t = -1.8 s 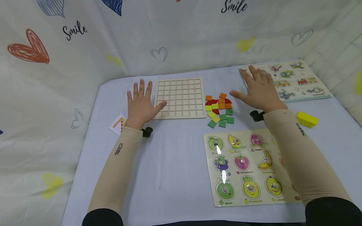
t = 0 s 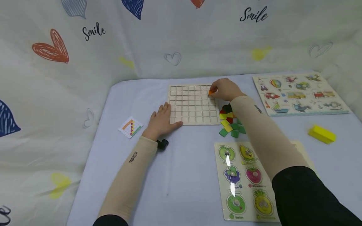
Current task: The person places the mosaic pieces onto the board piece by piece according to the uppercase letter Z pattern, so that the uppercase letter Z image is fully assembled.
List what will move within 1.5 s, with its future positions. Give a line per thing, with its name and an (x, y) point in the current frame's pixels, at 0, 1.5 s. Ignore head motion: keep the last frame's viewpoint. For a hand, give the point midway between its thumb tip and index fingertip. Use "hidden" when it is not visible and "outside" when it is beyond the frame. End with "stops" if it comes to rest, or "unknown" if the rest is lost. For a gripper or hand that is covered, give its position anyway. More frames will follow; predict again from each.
orange square tile: (210, 94) (179, 89)
right hand: (216, 94) (189, 86)

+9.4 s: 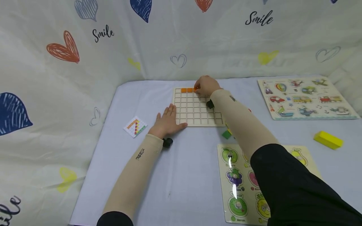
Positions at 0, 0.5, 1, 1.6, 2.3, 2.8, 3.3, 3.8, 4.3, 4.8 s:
orange square tile: hidden hidden hidden (243, 116) (244, 115) (233, 104) (215, 94) (204, 88) stops
right hand: (200, 90) (206, 91) (225, 99) (244, 116) (248, 116) (237, 105) (219, 94) (207, 90) (206, 90) (213, 92)

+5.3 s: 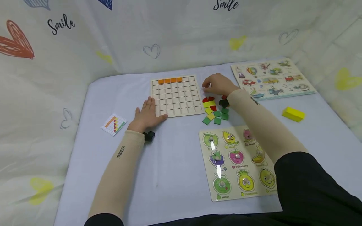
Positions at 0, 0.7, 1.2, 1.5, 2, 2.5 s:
orange square tile: hidden (226, 102) (220, 97) (206, 89) (187, 79) (184, 79)
right hand: (208, 89) (229, 104) (224, 99) (210, 89) (192, 79) (188, 79)

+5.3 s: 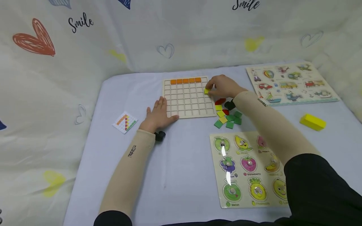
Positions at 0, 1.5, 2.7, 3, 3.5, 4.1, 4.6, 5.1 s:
yellow square tile: (206, 92) (199, 85) stops
red quarter-circle tile: (223, 100) (223, 100) (228, 98) (226, 99) (216, 93) (195, 86) stops
right hand: (212, 91) (216, 95) (231, 98) (231, 100) (221, 94) (200, 86) (197, 85) (200, 87)

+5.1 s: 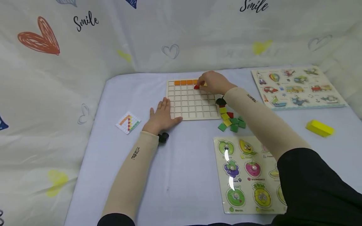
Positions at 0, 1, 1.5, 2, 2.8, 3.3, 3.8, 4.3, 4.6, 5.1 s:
yellow square tile: (223, 110) (224, 110) (223, 106) (207, 94) (197, 92) stops
red quarter-circle tile: (222, 105) (222, 105) (222, 105) (222, 105) (222, 105) (222, 105) (223, 103) (221, 100) (210, 98) (192, 93)
right hand: (204, 89) (228, 111) (227, 107) (211, 96) (201, 92) (213, 96) (226, 105) (226, 102) (215, 99) (198, 94)

